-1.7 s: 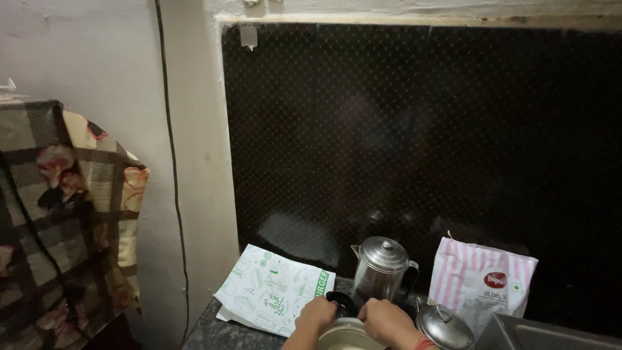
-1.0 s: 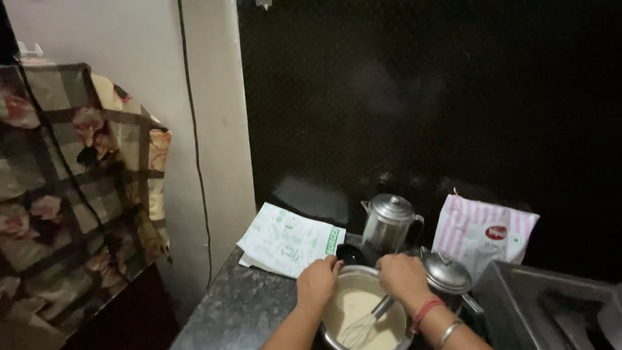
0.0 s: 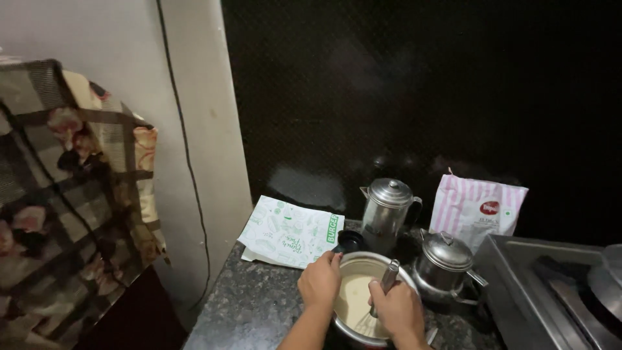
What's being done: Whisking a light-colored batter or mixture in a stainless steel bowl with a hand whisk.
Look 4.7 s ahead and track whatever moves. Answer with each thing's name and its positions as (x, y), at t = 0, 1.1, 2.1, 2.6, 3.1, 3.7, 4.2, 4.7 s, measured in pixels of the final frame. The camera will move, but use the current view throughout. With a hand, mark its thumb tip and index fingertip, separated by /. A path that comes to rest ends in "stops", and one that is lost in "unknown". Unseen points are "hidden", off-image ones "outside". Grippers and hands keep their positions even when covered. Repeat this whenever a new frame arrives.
steel wire hand whisk: (376, 305) (375, 274) (400, 295) (370, 312) (361, 271) (409, 299) (353, 288) (405, 306)
right hand: (374, 282)/(375, 299) (369, 266)/(371, 271) (394, 297)/(403, 300) (368, 296)/(366, 305) (359, 264)/(361, 267) (404, 297)/(402, 300) (347, 282)/(345, 286) (405, 304)/(400, 308)

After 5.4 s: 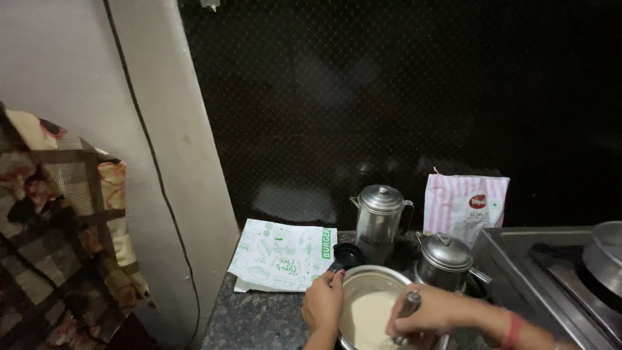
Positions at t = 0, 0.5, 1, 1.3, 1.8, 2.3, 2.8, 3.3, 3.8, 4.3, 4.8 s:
steel wire hand whisk: (400, 331) (362, 282) (417, 317) (367, 279) (417, 319) (364, 313) (390, 281) (408, 329) (360, 292) (399, 288) (420, 308)
right hand: (397, 324)/(393, 330) (360, 276)/(359, 278) (412, 309)/(411, 318) (370, 276)/(371, 277) (415, 311)/(416, 315) (365, 298)/(364, 308) (388, 275)/(388, 276) (401, 324)/(405, 328) (364, 281)/(362, 285) (403, 291)/(403, 288) (414, 320)/(410, 321)

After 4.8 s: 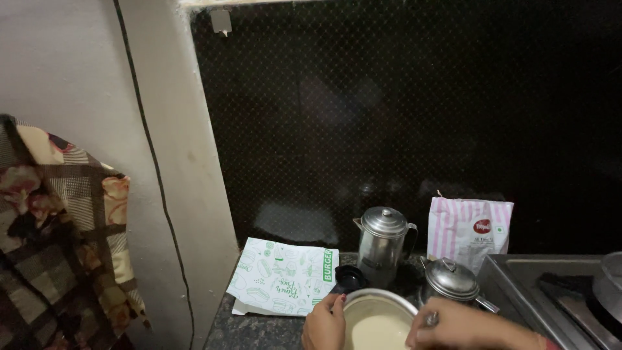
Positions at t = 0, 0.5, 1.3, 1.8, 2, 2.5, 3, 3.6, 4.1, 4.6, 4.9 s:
steel wire hand whisk: (423, 332) (399, 340) (419, 338) (389, 344) (416, 325) (418, 344) (394, 347) outside (384, 340) (415, 301) (421, 289)
right hand: (417, 345)/(413, 346) (395, 326)/(388, 335) (412, 334)/(415, 340) (391, 327)/(389, 339) (410, 315)/(412, 324) (415, 324)/(413, 337) (403, 327)/(394, 338) (386, 324)/(380, 336) (396, 319)/(387, 324) (448, 278)/(431, 292) (456, 264)/(433, 278)

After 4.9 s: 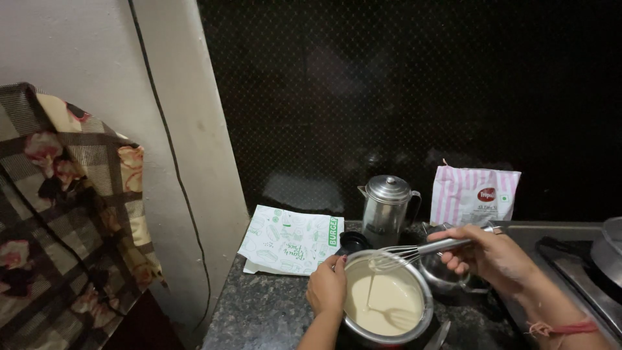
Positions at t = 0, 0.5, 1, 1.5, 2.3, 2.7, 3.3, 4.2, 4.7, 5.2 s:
steel wire hand whisk: (421, 250) (424, 246) (401, 284) (395, 296) (418, 267) (378, 285) (378, 297) (395, 277) (401, 276) (402, 279)
right hand: (456, 227)/(434, 240) (462, 223)/(439, 237) (417, 277)/(411, 279) (424, 278)/(409, 290) (451, 243)/(435, 254) (391, 268)/(386, 275) (384, 280)/(381, 289) (395, 270)/(397, 275) (403, 269)/(404, 272) (400, 271)/(406, 279)

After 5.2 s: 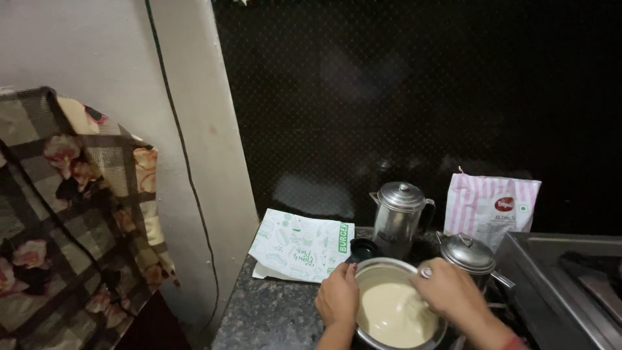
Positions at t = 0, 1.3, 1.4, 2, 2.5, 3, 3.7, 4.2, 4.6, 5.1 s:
steel wire hand whisk: (418, 291) (378, 302) (408, 318) (415, 320) (404, 322) (385, 312) (414, 326) (403, 317) (400, 289) (419, 282)
right hand: (416, 283)/(422, 291) (379, 286)/(381, 298) (399, 293)/(401, 305) (404, 302)/(407, 311) (396, 301)/(401, 309) (388, 282)/(387, 297) (409, 304)/(406, 316) (408, 289)/(399, 304) (409, 274)/(404, 285) (425, 270)/(423, 279)

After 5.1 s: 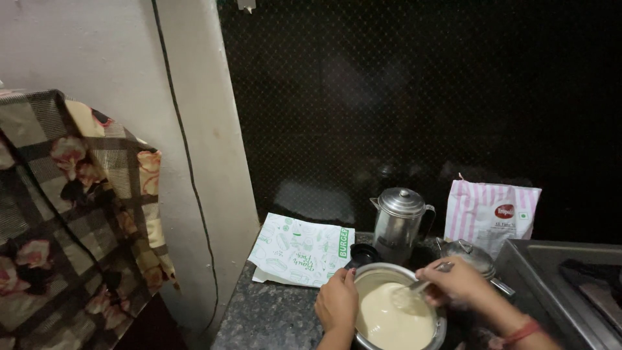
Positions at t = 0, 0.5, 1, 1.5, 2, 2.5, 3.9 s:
steel wire hand whisk: (419, 286) (429, 289) (427, 253) (423, 266) (396, 327) (419, 272) (376, 307)
right hand: (425, 274)/(423, 283) (432, 276)/(427, 287) (452, 228)/(438, 240) (442, 247)/(432, 254) (408, 319)/(404, 319) (457, 260)/(436, 263) (374, 297)/(375, 298)

